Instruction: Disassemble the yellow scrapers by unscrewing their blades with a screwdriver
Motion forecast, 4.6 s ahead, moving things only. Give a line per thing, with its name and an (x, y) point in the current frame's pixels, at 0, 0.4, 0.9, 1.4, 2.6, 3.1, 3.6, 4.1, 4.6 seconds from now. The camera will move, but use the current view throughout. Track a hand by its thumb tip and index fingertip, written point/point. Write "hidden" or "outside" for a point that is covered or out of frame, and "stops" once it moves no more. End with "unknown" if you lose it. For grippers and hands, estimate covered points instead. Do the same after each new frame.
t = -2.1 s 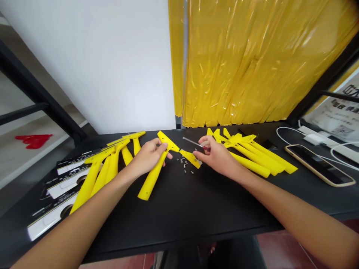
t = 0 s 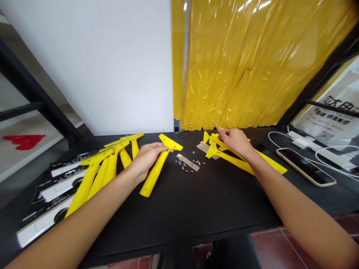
thin screwdriver with dark handle: (221, 130) hidden hidden hidden hidden hidden (225, 151) (224, 150) (197, 167)
yellow scraper handle: (159, 164) (179, 153) (237, 145) hidden hidden hidden hidden hidden hidden
small yellow clamp plate: (212, 150) (212, 150) (212, 150) (212, 150) (214, 152) (216, 152) (218, 147) (217, 148) (217, 151)
left hand: (170, 147)/(170, 149) (181, 151)/(177, 148) (196, 167)/(183, 147) (200, 166)/(188, 141) (183, 153)/(193, 150) (198, 162)/(190, 144) (198, 168)/(189, 144) (199, 166)/(189, 147) (193, 154)/(186, 137)
right hand: (217, 133)/(218, 141) (186, 164)/(177, 153) (235, 145)/(235, 143) (227, 138)/(222, 138) (218, 156)/(211, 149) (217, 157)/(221, 149) (224, 154)/(230, 154) (223, 152)/(228, 151) (195, 168)/(195, 166)

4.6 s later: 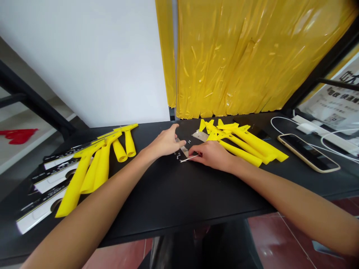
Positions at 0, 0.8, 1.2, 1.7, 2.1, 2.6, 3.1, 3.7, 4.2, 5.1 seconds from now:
thin screwdriver with dark handle: (192, 157) (217, 118) (213, 133) (209, 130) (212, 129) (212, 129) (209, 122) (199, 141) (206, 131) (196, 140)
metal scraper blade: (183, 149) (188, 131) (199, 135) (195, 134) stops
yellow scraper with blade: (130, 139) (130, 139) (130, 139) (130, 139) (132, 140) (141, 137) (156, 142) (162, 158) (154, 152) (155, 159)
left hand: (187, 143)/(180, 126) (182, 123)/(179, 116) (194, 128)/(191, 122) (123, 136)/(113, 136) (132, 134)/(122, 135) (150, 144)/(142, 137) (165, 134)/(168, 125) (180, 143)/(176, 147) (163, 123)/(168, 140) (174, 137)/(170, 151)
right hand: (190, 158)/(190, 156) (210, 123)/(212, 123) (209, 134)/(209, 139) (205, 130)/(208, 135) (208, 129)/(211, 136) (208, 131)/(210, 136) (212, 127)/(205, 125) (201, 143)/(194, 143) (209, 132)/(203, 132) (199, 144)/(193, 142)

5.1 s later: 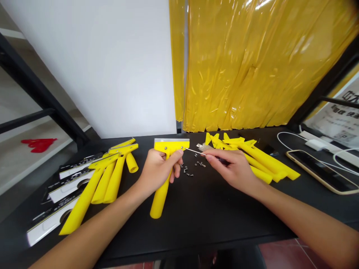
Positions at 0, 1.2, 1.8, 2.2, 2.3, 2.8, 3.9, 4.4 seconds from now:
thin screwdriver with dark handle: (205, 155) (200, 162) (204, 161) (207, 160) (209, 158) (211, 154) stops
yellow scraper with blade: (166, 173) (165, 176) (164, 177) (169, 179) (172, 180) (178, 186) stops
left hand: (184, 152)/(180, 165) (184, 158)/(180, 171) (182, 159)/(179, 171) (186, 161)/(187, 172) (188, 160)/(189, 172) (190, 163)/(190, 176) (188, 160)/(189, 170) (185, 157)/(189, 169)
right hand: (209, 159)/(203, 157) (201, 163)/(208, 172) (205, 156)/(205, 156) (208, 160)/(206, 156) (210, 157)/(207, 153) (214, 155)/(209, 150) (214, 150)/(209, 148) (211, 155)/(208, 144)

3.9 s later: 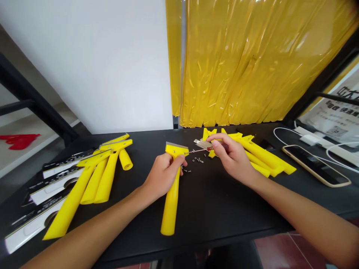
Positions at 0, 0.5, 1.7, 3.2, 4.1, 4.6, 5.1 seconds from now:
thin screwdriver with dark handle: (209, 149) (209, 151) (210, 148) (212, 148) (208, 138) (201, 147) (205, 147)
yellow scraper with blade: (173, 182) (175, 181) (169, 175) (170, 171) (159, 165) stops
left hand: (185, 156)/(186, 166) (183, 153)/(187, 165) (184, 149)/(187, 159) (184, 166)/(187, 169) (177, 152)/(165, 161) (178, 155)/(166, 162) (181, 157)/(170, 163)
right hand: (213, 145)/(208, 143) (210, 150)/(207, 139) (213, 145)/(210, 145) (214, 144)/(213, 148) (208, 141)/(205, 139) (201, 147)/(199, 148) (205, 147)/(201, 148)

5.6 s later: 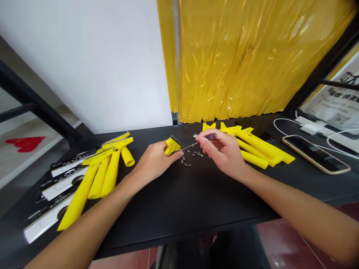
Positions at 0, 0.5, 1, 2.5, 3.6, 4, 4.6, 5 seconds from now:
thin screwdriver with dark handle: (200, 142) (201, 142) (201, 140) (202, 141) (196, 142) (191, 147) stops
yellow scraper with blade: (167, 152) (167, 152) (159, 160) (162, 164) (160, 162) (157, 154) (161, 155) (162, 143)
left hand: (182, 153)/(172, 156) (184, 153)/(173, 152) (179, 152)/(174, 149) (181, 141)/(180, 143) (175, 141)/(175, 142) (168, 136)/(172, 133) (171, 143)/(172, 141) (168, 138)/(175, 139)
right hand: (200, 140)/(198, 143) (201, 140)/(199, 143) (202, 137)/(199, 141) (203, 146)/(196, 141) (196, 145)/(198, 154) (193, 144)/(200, 162) (192, 145)/(194, 156) (191, 142)/(192, 151)

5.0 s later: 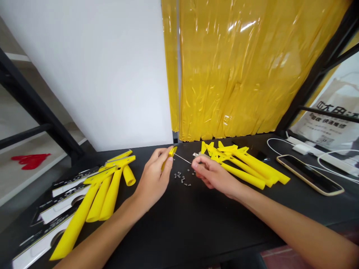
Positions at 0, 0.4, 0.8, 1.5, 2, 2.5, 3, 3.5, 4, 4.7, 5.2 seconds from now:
thin screwdriver with dark handle: (192, 164) (193, 164) (195, 160) (197, 161) (198, 159) (200, 160) (199, 160) (195, 160) (207, 149) (202, 154) (199, 156)
yellow scraper with blade: (166, 162) (166, 162) (167, 162) (168, 164) (168, 164) (167, 173) (166, 174) (163, 175) (171, 171) (172, 177) (165, 181)
left hand: (172, 158)/(178, 158) (173, 160)/(174, 150) (172, 159)/(173, 149) (173, 161)/(174, 151) (174, 162)/(175, 152) (174, 159)/(177, 154) (172, 156)/(176, 153) (172, 155)/(173, 159) (175, 162)/(177, 166) (175, 170)/(179, 172) (176, 163)/(173, 168)
right hand: (193, 162)/(194, 170) (191, 167)/(195, 169) (195, 162)/(193, 155) (201, 153)/(197, 160) (203, 153)/(199, 156) (202, 158)/(199, 153) (202, 155)/(197, 157) (198, 160)/(194, 164) (210, 150)/(213, 160) (205, 154)/(208, 164) (194, 164)/(204, 170)

